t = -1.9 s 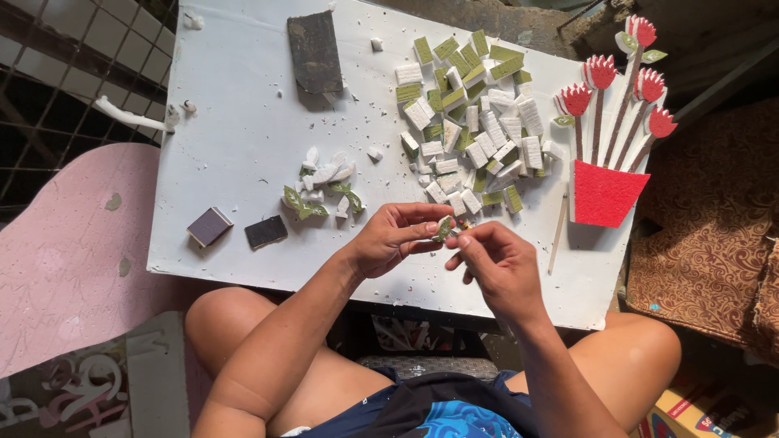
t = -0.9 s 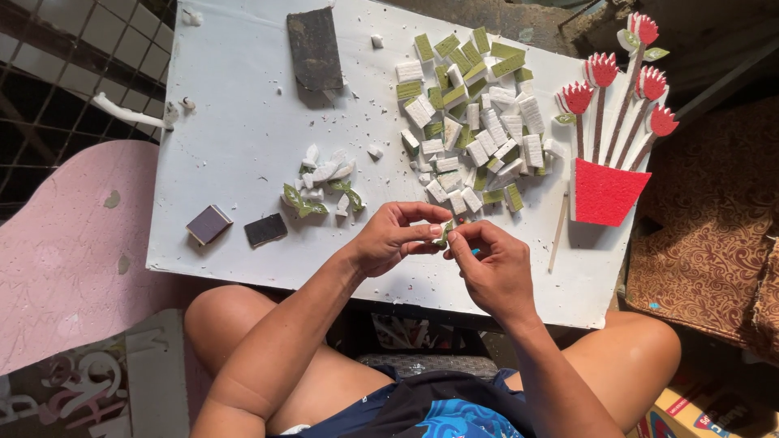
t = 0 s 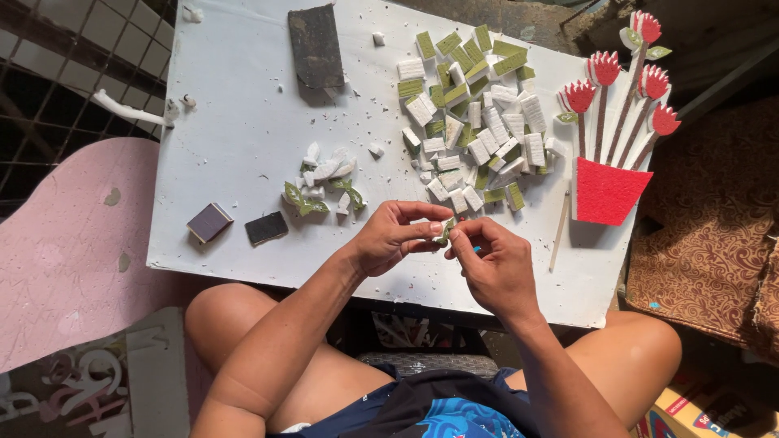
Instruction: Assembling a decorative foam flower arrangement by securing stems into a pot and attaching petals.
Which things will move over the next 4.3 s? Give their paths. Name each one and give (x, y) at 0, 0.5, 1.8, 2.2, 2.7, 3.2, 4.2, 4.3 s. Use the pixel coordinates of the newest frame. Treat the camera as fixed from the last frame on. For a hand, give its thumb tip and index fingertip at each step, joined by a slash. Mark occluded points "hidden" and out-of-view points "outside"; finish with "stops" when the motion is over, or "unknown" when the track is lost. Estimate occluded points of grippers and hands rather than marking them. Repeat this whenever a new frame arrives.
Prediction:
small green and white foam leaf: (446, 230) (445, 229) (427, 213) (421, 200) (417, 202) (409, 195) hidden hidden
left hand: (439, 229)/(448, 212) (439, 230)/(447, 212) (429, 224)/(433, 197) (424, 214)/(422, 182) (411, 184)/(418, 182) (396, 172)/(410, 176) (319, 99)/(319, 58) (309, 83)/(312, 59)
right hand: (454, 233)/(451, 242) (448, 232)/(447, 243) (437, 261)/(437, 267) (437, 262)/(437, 268) (437, 261)/(437, 269) stops

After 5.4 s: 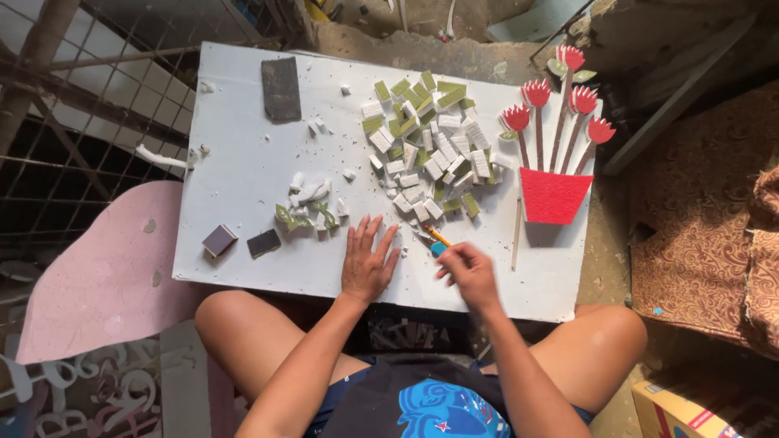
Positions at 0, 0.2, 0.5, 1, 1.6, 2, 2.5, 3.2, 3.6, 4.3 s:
red foam pot with flowers: (554, 197) (554, 197) (554, 197) (554, 197) (583, 197) (582, 227) (557, 269) (414, 270) stops
left hand: (397, 250)/(395, 226) (407, 250)/(399, 220) (423, 248)/(428, 228) (363, 217)/(357, 197) (345, 205)/(331, 184) (404, 141)/(373, 109) (405, 110)/(391, 84) (365, 254)/(338, 233) (366, 233)/(344, 211) (391, 261)/(377, 250)
right hand: (443, 254)/(441, 258) (506, 227)/(502, 227) (533, 207)/(529, 213) (522, 226)/(536, 221) (537, 203)/(587, 204) (537, 232)/(591, 232) (524, 279)/(567, 268) (389, 292)/(426, 270) (398, 294)/(420, 267) (452, 276)/(456, 254)

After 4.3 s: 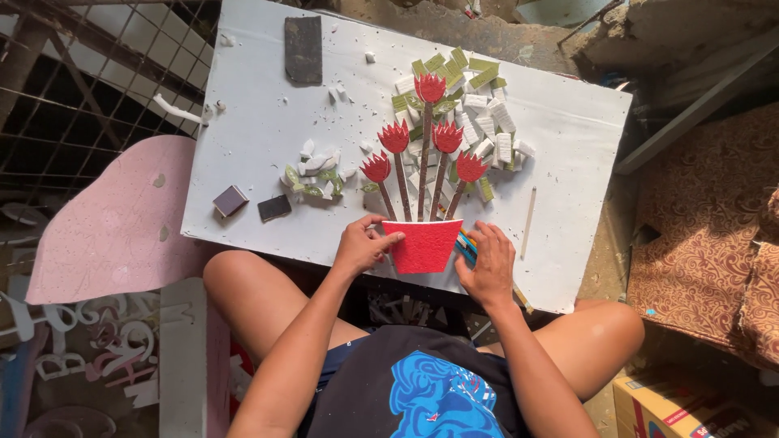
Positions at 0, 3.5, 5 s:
red foam pot with flowers: (422, 246) (397, 203) (397, 203)
red foam flower with brown stem: hidden (634, 427) (661, 399)
left hand: (402, 236)/(389, 223) (546, 393)/(535, 377) (404, 316)/(419, 304)
right hand: (460, 257)/(467, 236) outside (662, 389)/(657, 382)

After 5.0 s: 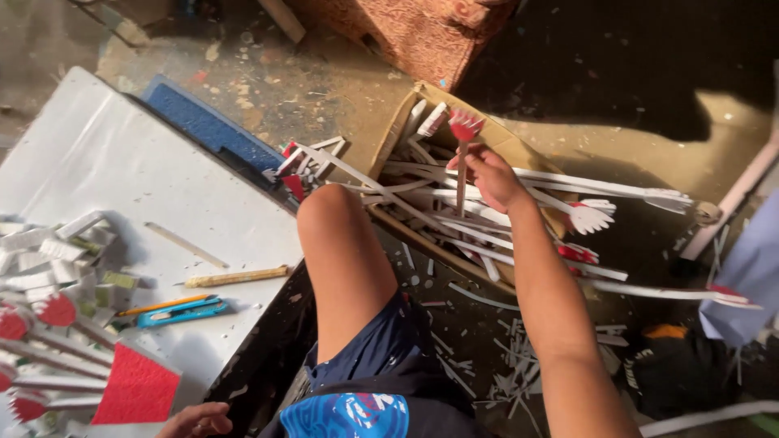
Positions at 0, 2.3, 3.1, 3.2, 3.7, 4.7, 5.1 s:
red foam flower with brown stem: (461, 174) hidden (107, 186) (111, 183) (78, 203) stops
red foam flower with long brown stem: hidden (120, 349) (174, 179) (177, 174) (129, 191) (134, 181) (134, 181)
left hand: outside/(224, 404) (124, 350)/(107, 334) outside/(68, 437) outside outside outside outside
right hand: (465, 158)/(458, 157) (500, 203)/(478, 175) (149, 204)/(140, 182) (149, 200)/(148, 175) (133, 247)/(115, 230) outside outside

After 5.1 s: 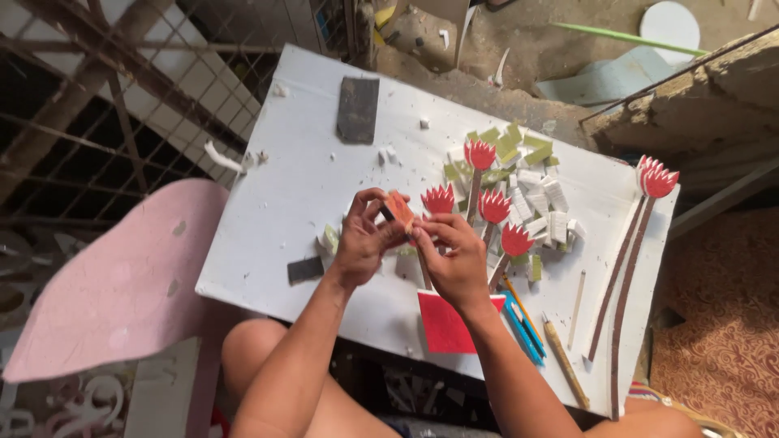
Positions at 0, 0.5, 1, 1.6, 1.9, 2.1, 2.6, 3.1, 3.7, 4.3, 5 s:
matchbox: (397, 212) (420, 190) (377, 183) (328, 181) (317, 185) (306, 188) (259, 257) (260, 352) (250, 342) stops
matchstick: hidden hidden (419, 224) (393, 186) (377, 165) (366, 149) (340, 128) (233, 142) (224, 144) stops
left hand: (404, 229)/(387, 197) (401, 224)/(394, 188) (372, 205)/(369, 178) (343, 197)/(343, 179) (346, 201)/(347, 187) (337, 201)/(338, 188) (327, 269)/(352, 247) (317, 353)/(351, 346) stops
right hand: (414, 236)/(415, 228) (410, 227)/(411, 226) (418, 235)/(421, 224) (387, 184)/(382, 171) (383, 167)/(374, 160) (384, 156)/(380, 140) (351, 133)/(355, 129) (244, 133)/(246, 138) (233, 135)/(236, 139) (232, 137)/(240, 144) (237, 139)/(239, 149)

